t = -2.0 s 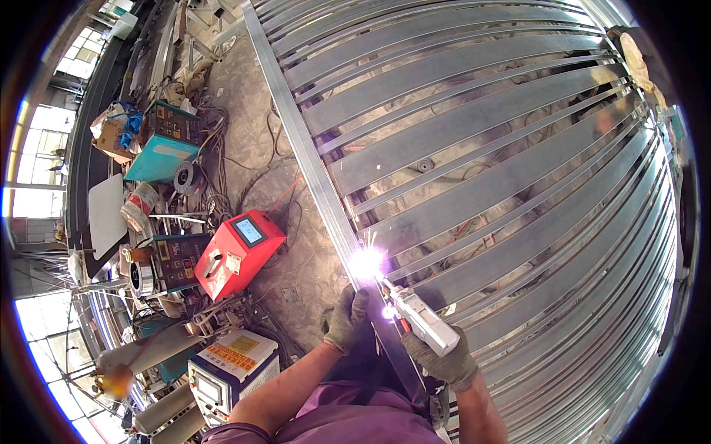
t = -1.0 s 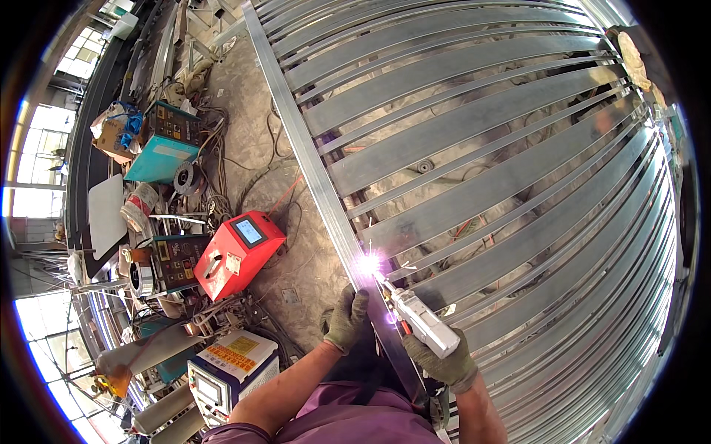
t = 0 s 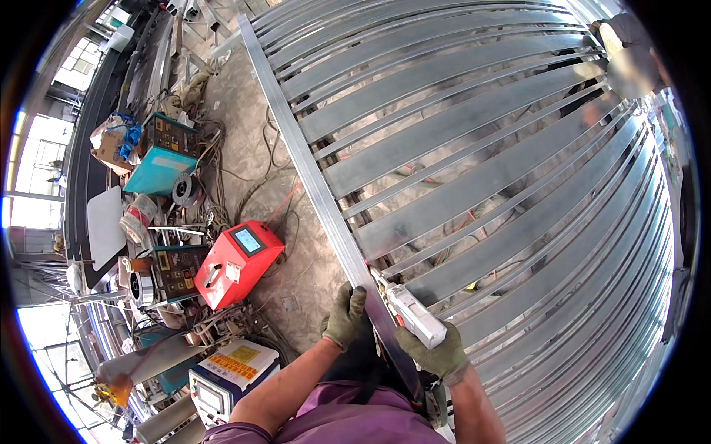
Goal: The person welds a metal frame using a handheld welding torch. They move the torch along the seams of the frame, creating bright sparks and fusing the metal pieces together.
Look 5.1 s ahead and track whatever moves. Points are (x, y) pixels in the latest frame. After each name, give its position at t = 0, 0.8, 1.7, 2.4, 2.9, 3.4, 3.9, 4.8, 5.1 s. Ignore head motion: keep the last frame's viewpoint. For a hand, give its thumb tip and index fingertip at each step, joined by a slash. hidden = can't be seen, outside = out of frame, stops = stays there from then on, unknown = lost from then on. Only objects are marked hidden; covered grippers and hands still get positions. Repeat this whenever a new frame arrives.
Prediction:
silver handheld welding torch: (414, 315) (463, 335) (441, 314) (436, 315) (436, 317) (437, 318) (438, 320) (444, 324) (452, 330)
left hand: (361, 292)/(362, 286) (331, 253)/(341, 252) (319, 233)/(326, 232) stops
right hand: (399, 336)/(403, 320) (441, 355)/(447, 336) (426, 340)/(425, 318) (419, 338)/(420, 312) (418, 340)/(419, 315) (421, 341)/(421, 319) (420, 343)/(421, 324) (426, 346)/(426, 327) (435, 353)/(434, 336)

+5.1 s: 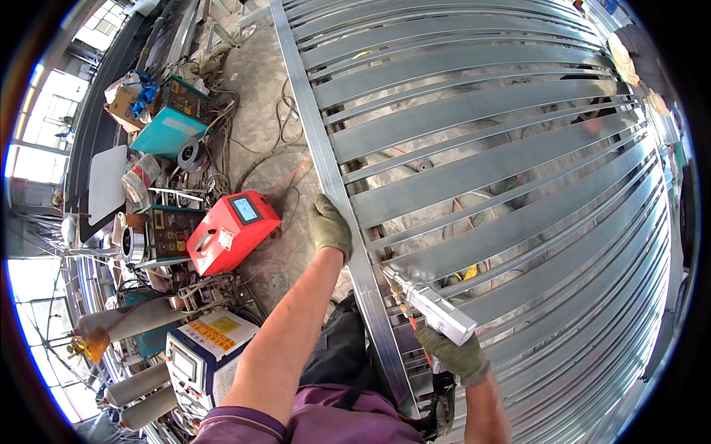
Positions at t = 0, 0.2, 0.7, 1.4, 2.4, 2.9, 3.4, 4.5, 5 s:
silver handheld welding torch: (440, 313) (436, 317) (432, 317) (431, 319) (431, 322) (432, 324) (433, 326) stops
right hand: (419, 336)/(421, 318) (414, 340)/(416, 317) (411, 341)/(414, 320) (410, 340)/(413, 319) (410, 345)/(415, 322) (411, 346)/(415, 324) (412, 348)/(417, 325) stops

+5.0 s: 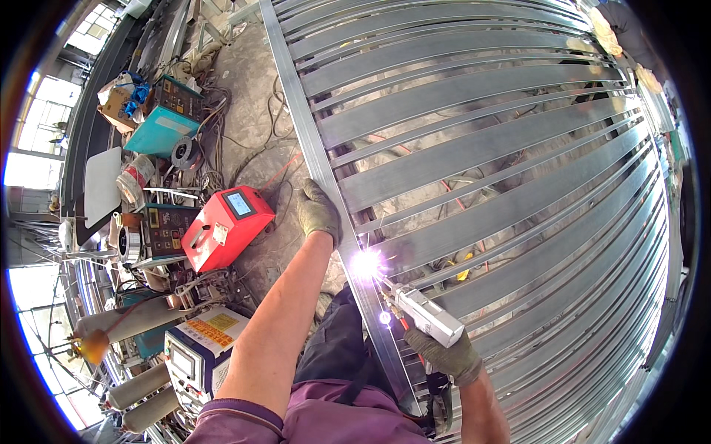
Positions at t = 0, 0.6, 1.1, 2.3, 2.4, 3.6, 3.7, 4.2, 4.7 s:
silver handheld welding torch: (429, 316) (430, 318) (430, 321) (431, 325) (431, 325) (431, 328) stops
right hand: (408, 338)/(411, 314) (409, 340)/(414, 317) (410, 343)/(413, 322) (410, 348)/(415, 322) (410, 348)/(415, 322) (411, 350)/(415, 326) (411, 350)/(415, 326) (412, 353)/(416, 328) (413, 354)/(416, 335)

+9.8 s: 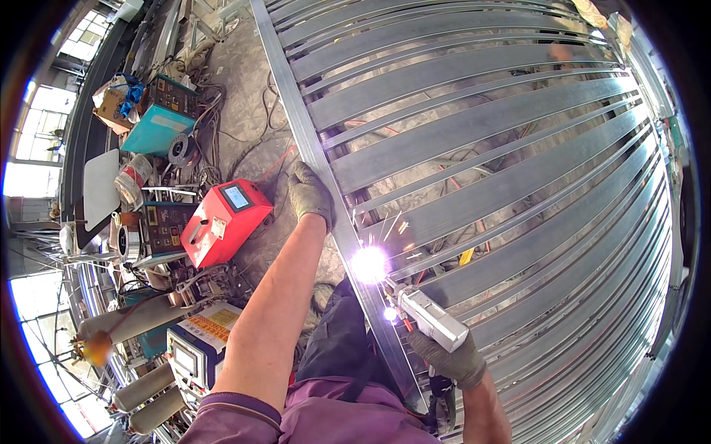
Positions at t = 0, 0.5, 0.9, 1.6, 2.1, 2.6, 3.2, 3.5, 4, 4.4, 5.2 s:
silver handheld welding torch: (432, 319) (431, 319) (428, 324) (426, 328) (421, 323) (522, 342) (582, 355) (488, 319) (451, 306) (449, 306) (445, 307)
left hand: (299, 162)/(306, 169) (300, 162)/(305, 168) (298, 162)/(307, 162) (295, 294)/(291, 297) (303, 293)/(303, 300) (380, 383)/(384, 346) (415, 415)/(416, 405) (406, 420)/(402, 414) stops
right hand: (411, 341)/(416, 321) (410, 341)/(413, 320) (406, 346)/(412, 326) (403, 351)/(414, 329) (403, 346)/(412, 337) (490, 362)/(504, 337) (566, 372)/(555, 368) (469, 341)/(471, 312) (436, 333)/(435, 302) (433, 332)/(432, 303) (428, 331)/(428, 303)

